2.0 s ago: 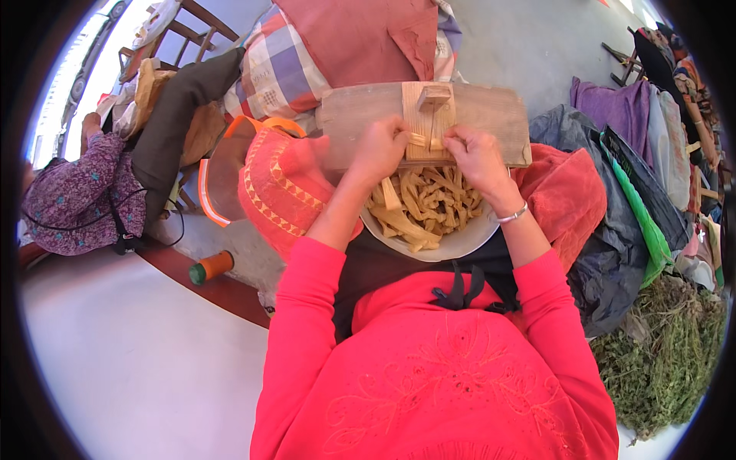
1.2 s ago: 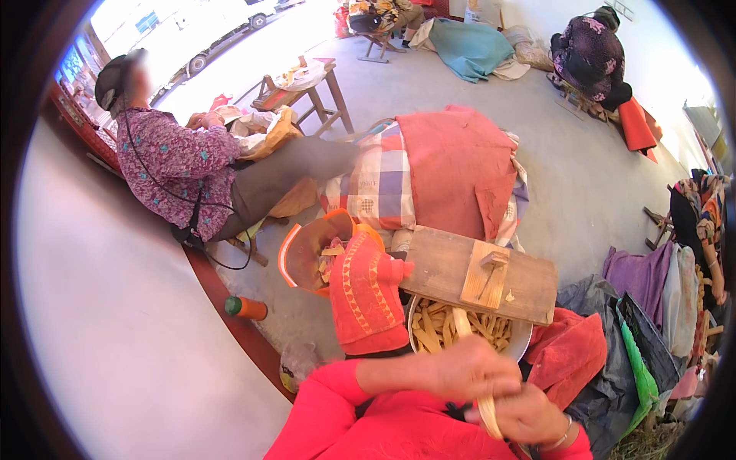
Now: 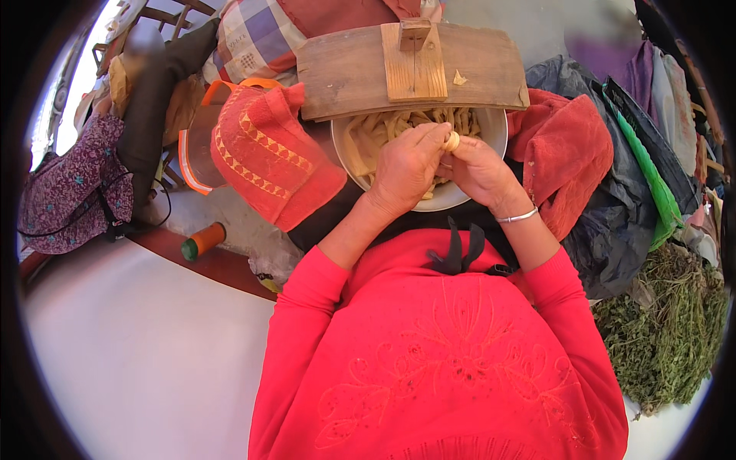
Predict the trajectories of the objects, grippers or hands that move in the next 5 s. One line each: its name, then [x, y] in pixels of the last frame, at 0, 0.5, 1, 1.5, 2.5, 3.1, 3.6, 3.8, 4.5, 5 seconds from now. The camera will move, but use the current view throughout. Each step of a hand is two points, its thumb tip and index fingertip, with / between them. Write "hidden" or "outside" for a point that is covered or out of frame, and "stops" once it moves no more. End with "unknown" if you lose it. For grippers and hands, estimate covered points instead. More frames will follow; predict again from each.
pale yellow tofu skin strip: [451, 141] [444, 120] [435, 131] [428, 90] [452, 143] [536, 138] [451, 105] [450, 132] [452, 132] [438, 124]
left hand: [441, 149]/[448, 124] [438, 119]/[439, 124] [417, 141]/[414, 134] [413, 91]/[412, 91] [448, 150]/[442, 159] [486, 104]/[515, 94] [440, 119]/[445, 112] [428, 138]/[441, 120] [431, 134]/[439, 147] [427, 129]/[425, 121]
right hand: [450, 133]/[431, 140] [449, 131]/[446, 122] [484, 89]/[471, 82] [446, 80]/[442, 82] [443, 102]/[461, 110] [484, 148]/[470, 142] [445, 102]/[459, 105] [440, 129]/[432, 143] [473, 111]/[468, 106] [450, 119]/[440, 120]

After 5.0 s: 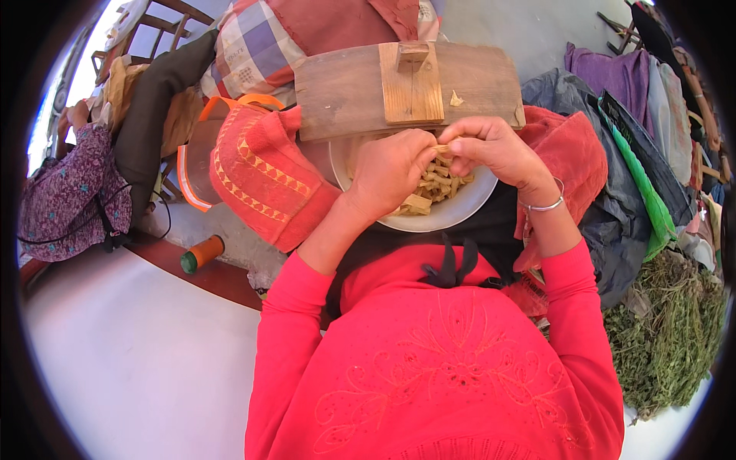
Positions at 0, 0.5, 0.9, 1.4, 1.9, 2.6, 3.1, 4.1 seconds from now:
pale yellow tofu skin strip: [442, 148] [414, 99] [412, 123] [472, 194] [453, 142] [438, 147] [424, 164] [433, 141]
left hand: [430, 153]/[428, 145] [393, 97]/[396, 98] [411, 128]/[413, 125] [459, 152]/[464, 160] [454, 157]/[458, 147] [437, 157]/[430, 142] [402, 176]/[401, 171] [418, 143]/[414, 138]
right hand: [453, 143]/[443, 144] [440, 98]/[437, 96] [421, 128]/[419, 108] [467, 207]/[447, 209] [460, 138]/[455, 132] [437, 154]/[430, 146] [448, 155]/[446, 149] [448, 131]/[438, 138]

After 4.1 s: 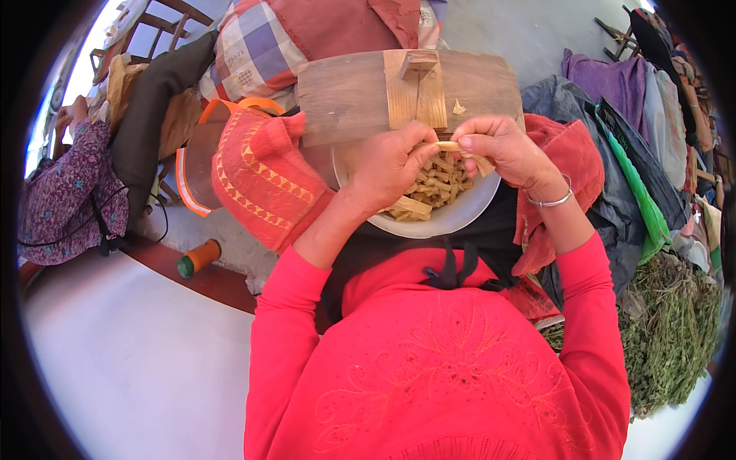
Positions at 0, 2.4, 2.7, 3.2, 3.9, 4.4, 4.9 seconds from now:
pale yellow tofu skin strip: [447, 146] [457, 163] [446, 148] [433, 177] [418, 112] [410, 128] [448, 165]
left hand: [433, 148]/[429, 143] [441, 178]/[448, 164] [447, 159]/[438, 142] [410, 182]/[411, 195] [397, 115]/[397, 109] [410, 131]/[410, 136] [421, 134]/[437, 150]
right hand: [462, 137]/[452, 143] [449, 162]/[434, 169] [443, 155]/[435, 150] [448, 170]/[448, 165] [443, 107]/[436, 106] [419, 124]/[421, 115] [433, 167]/[414, 165]

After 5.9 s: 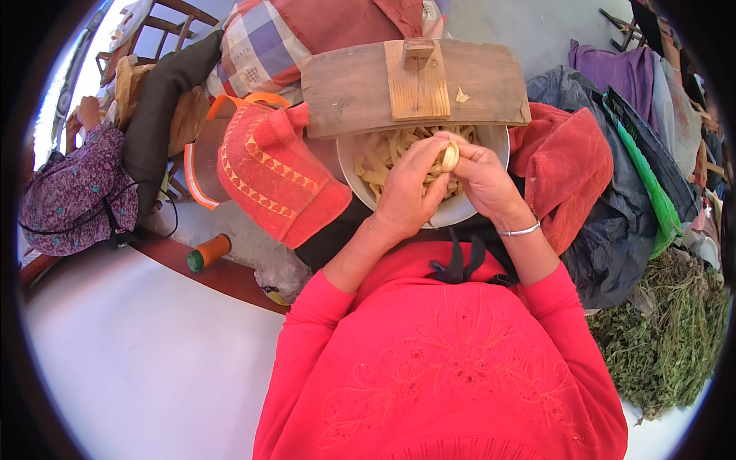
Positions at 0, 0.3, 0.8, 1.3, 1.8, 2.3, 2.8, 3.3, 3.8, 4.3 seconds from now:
pale yellow tofu skin strip: [449, 156] [450, 136] [439, 154] [448, 157] [409, 157] [443, 159] [436, 181] [436, 177] [427, 170] [434, 170]
left hand: [449, 174]/[448, 142] [446, 139]/[444, 138] [424, 167]/[423, 159] [432, 162]/[427, 158] [401, 159]/[417, 170] [436, 178]/[441, 176] [438, 182]/[433, 179] [433, 179]/[430, 176] [416, 169]/[414, 154] [431, 184]/[430, 178]
right hand: [448, 157]/[436, 154] [458, 150]/[450, 141] [460, 137]/[456, 138] [450, 155]/[455, 134] [452, 190]/[445, 164] [450, 197]/[446, 184] [446, 160]/[444, 162] [441, 183]/[431, 181] [434, 177]/[422, 167] [444, 174]/[439, 165]

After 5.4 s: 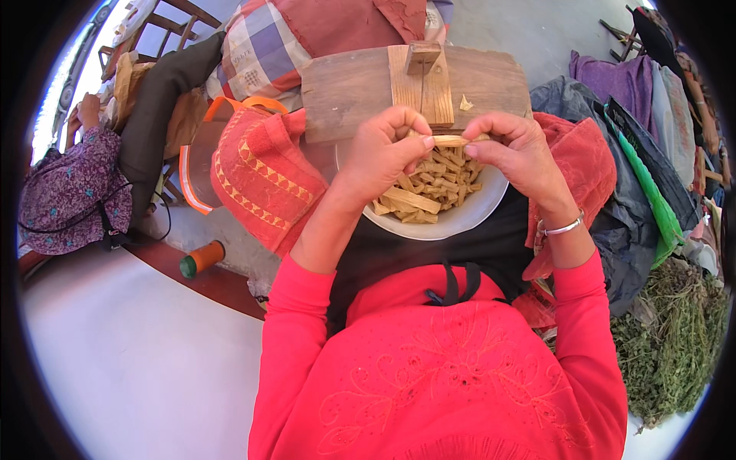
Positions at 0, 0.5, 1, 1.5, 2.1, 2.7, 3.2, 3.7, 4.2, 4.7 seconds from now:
pale yellow tofu skin strip: [449, 141] [433, 124] [418, 99] hidden hidden hidden hidden hidden hidden hidden
long pale yellow tofu skin strip: hidden hidden hidden hidden [456, 236] [478, 343] [503, 253] [480, 257] [478, 245] [422, 211]
left hand: [433, 142]/[429, 138] [412, 122]/[409, 121] [392, 88]/[392, 89] [417, 207]/[414, 206] [453, 222]/[448, 231] [146, 380]/[199, 394] [500, 276]/[512, 213] [277, 235]/[293, 219] [465, 258]/[483, 224] [385, 127]/[366, 118]
right hand: [470, 150]/[466, 143] [459, 122]/[454, 120] [440, 95]/[438, 92] [451, 182]/[454, 181] [427, 242]/[426, 232] [618, 229]/[621, 219] [511, 237]/[515, 232] [693, 244]/[694, 238] [474, 250]/[478, 239] [502, 238]/[501, 219]

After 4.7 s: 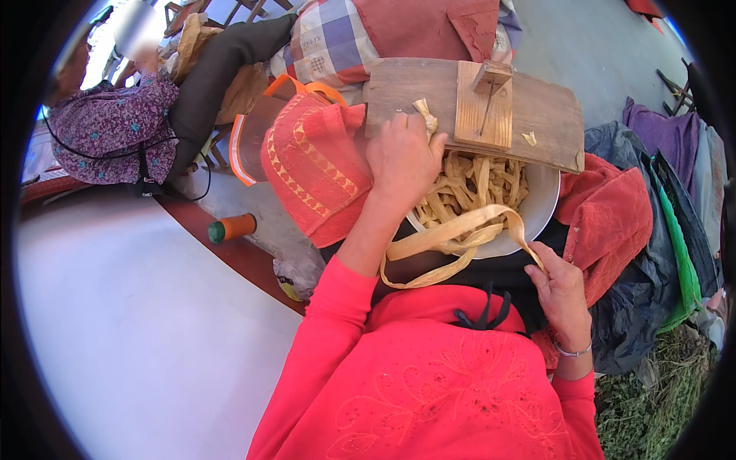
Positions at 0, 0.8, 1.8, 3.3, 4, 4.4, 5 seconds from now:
long pale yellow tofu skin strip: [460, 227] [478, 253] [537, 249] [530, 155] [516, 168] [497, 138] [481, 139]
left hand: [439, 138]/[423, 126] [507, 236]/[498, 223] [559, 207]/[532, 226] [528, 155]/[523, 157] [507, 172]/[507, 163] [477, 132]/[479, 133] [470, 136]/[470, 134]
right hand: [531, 269]/[534, 250] [548, 247]/[554, 248] [526, 263]/[510, 266] [529, 170]/[529, 162] [526, 163]/[517, 156] [522, 137]/[516, 134] [513, 146]/[515, 136]

